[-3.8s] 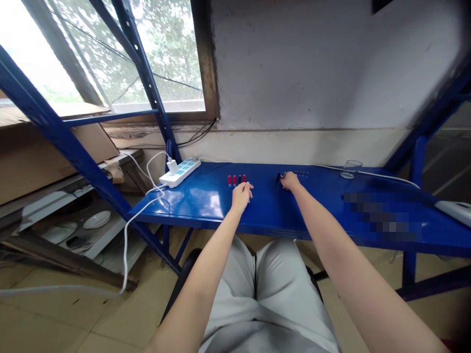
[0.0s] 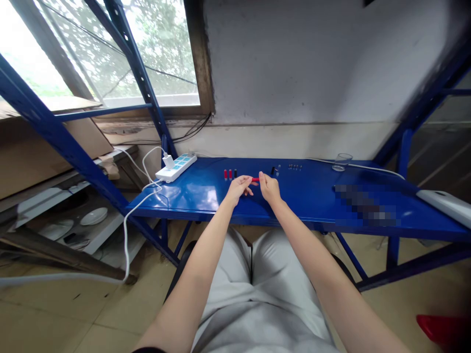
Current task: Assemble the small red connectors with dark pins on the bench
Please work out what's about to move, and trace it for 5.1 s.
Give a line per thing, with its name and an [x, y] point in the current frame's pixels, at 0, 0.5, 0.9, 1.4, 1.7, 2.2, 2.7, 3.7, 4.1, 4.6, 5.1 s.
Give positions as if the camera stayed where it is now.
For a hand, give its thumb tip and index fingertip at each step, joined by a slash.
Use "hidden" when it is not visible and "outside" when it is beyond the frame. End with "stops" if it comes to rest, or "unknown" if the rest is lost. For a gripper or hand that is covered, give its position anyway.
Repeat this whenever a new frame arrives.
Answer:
small red connector sleeve: [255, 179] [256, 180] [250, 180] [253, 181] [251, 183] [249, 183] [260, 180] [275, 173] stops
small clear connector insert: hidden hidden [257, 179] [254, 173] [250, 178] [254, 177] [258, 177] hidden hidden [278, 174] [277, 172]
left hand: [253, 178]/[253, 180] [254, 178]/[254, 179] [246, 173]/[248, 183] [250, 175]/[249, 183] [248, 174]/[247, 180] [248, 176]/[247, 182] [248, 179]/[248, 184] [248, 180]/[248, 186] [248, 180]/[248, 186] [247, 180]/[248, 186] [234, 176]/[236, 179]
right hand: [260, 174]/[258, 184] [261, 174]/[258, 184] [262, 173]/[262, 185] [261, 174]/[260, 179] [250, 182]/[252, 186] [247, 186]/[251, 190] [255, 180]/[257, 183] [274, 177]/[276, 176] [272, 176]/[274, 174] [279, 177]/[280, 177] [276, 176]/[278, 178]

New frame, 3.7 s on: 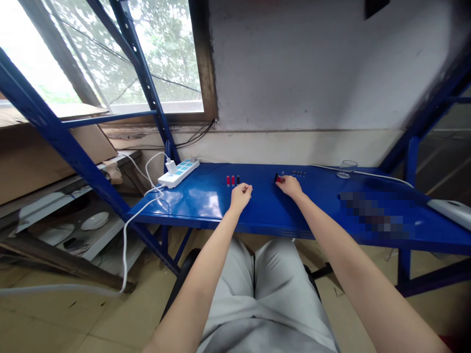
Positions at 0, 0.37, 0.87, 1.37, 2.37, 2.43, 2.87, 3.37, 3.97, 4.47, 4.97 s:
small black connector sleeve: [238, 179] [238, 179] [238, 179] [238, 179] [238, 179] [238, 179] hidden hidden hidden hidden [253, 183]
left hand: [251, 187]/[252, 193] [251, 187]/[252, 193] [251, 187]/[252, 193] [237, 182]/[239, 186] unknown
right hand: [278, 183]/[279, 183] [276, 183]/[278, 181] [282, 184]/[283, 184] [280, 183]/[282, 185] [274, 183]/[271, 182] [273, 184]/[270, 183] [271, 186]/[267, 185] [270, 186]/[267, 185] stops

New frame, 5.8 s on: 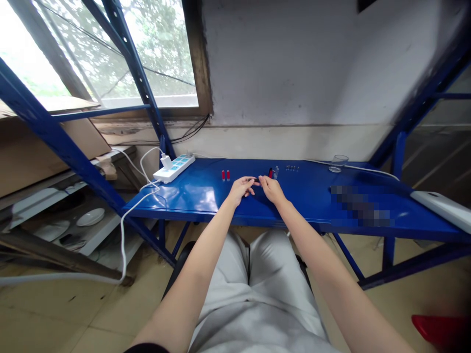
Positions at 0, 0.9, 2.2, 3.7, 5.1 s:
left hand: [255, 180]/[256, 179] [251, 176]/[251, 180] [248, 175]/[248, 184] [252, 179]/[250, 177] [244, 174]/[245, 184]

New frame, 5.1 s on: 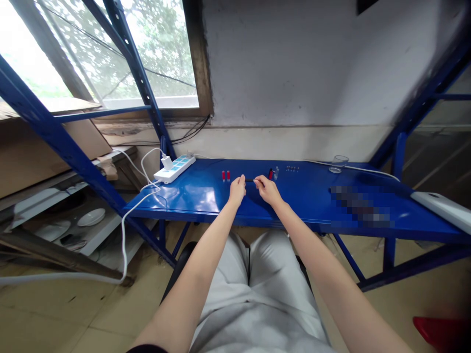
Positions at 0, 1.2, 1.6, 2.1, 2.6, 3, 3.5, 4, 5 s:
small black connector sleeve: [249, 180] [252, 179] [251, 180] [250, 181] [253, 182] [251, 182] [251, 183] [252, 184] [274, 181]
small clear connector insert: hidden hidden hidden [255, 180] [259, 175] [254, 178] [251, 178] [253, 179] [277, 179]
left hand: [244, 175]/[245, 184] [249, 178]/[249, 176] [249, 178]/[249, 178] [248, 179]/[248, 178] [252, 179]/[251, 181] [251, 177]/[249, 180] [252, 178]/[251, 180] [252, 180]/[253, 180] [246, 181]/[249, 182]
right hand: [256, 181]/[254, 183] [260, 178]/[258, 182] [258, 179]/[257, 183] [257, 180]/[257, 183] [267, 176]/[266, 180] [258, 181]/[259, 184] [255, 186]/[255, 189] [253, 187]/[253, 190] [272, 183]/[273, 184]

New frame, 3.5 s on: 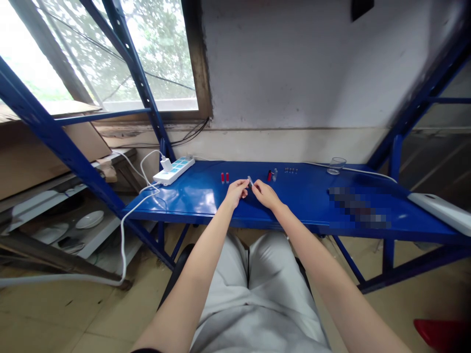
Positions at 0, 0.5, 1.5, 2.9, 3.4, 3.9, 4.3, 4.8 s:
small black connector sleeve: [249, 185] [251, 186] [272, 182] [269, 181] [269, 181] [269, 181] hidden hidden
small clear connector insert: [250, 179] [252, 181] [275, 180] [275, 180] [274, 179] [274, 179] hidden hidden
left hand: [250, 180]/[249, 182] [251, 182]/[252, 182] [245, 183]/[248, 184] [246, 186]/[249, 187] [246, 185]/[249, 186] [246, 185]/[249, 186] [251, 187]/[253, 187] [231, 180]/[226, 168]
right hand: [253, 187]/[254, 190] [252, 189]/[252, 192] [271, 184]/[272, 186] [275, 184]/[276, 184] [274, 183]/[275, 184] [275, 183]/[277, 184] [267, 183]/[265, 187] [263, 183]/[261, 189]

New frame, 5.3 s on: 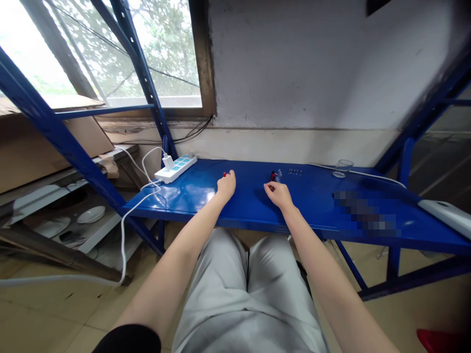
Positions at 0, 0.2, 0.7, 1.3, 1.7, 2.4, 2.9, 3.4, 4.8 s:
small red connector sleeve: hidden hidden [255, 182] [254, 182] [254, 182] [256, 186] [255, 186] [255, 188] [275, 183]
small clear connector insert: hidden hidden hidden hidden hidden [257, 183] [257, 181] [258, 184] [278, 181]
left hand: [231, 179]/[231, 173] [237, 178]/[239, 177] [252, 182]/[255, 180] [251, 182]/[253, 180] [249, 181]/[251, 180] [255, 183]/[254, 185] [255, 182]/[254, 185] [255, 185]/[253, 187] [253, 187]/[253, 188]
right hand: [265, 185]/[264, 191] [266, 185]/[264, 191] [264, 181]/[263, 188] [263, 183]/[261, 187] [262, 185]/[261, 181] [262, 183]/[261, 186] [256, 189]/[256, 189] [256, 191]/[255, 191] [274, 186]/[276, 187]

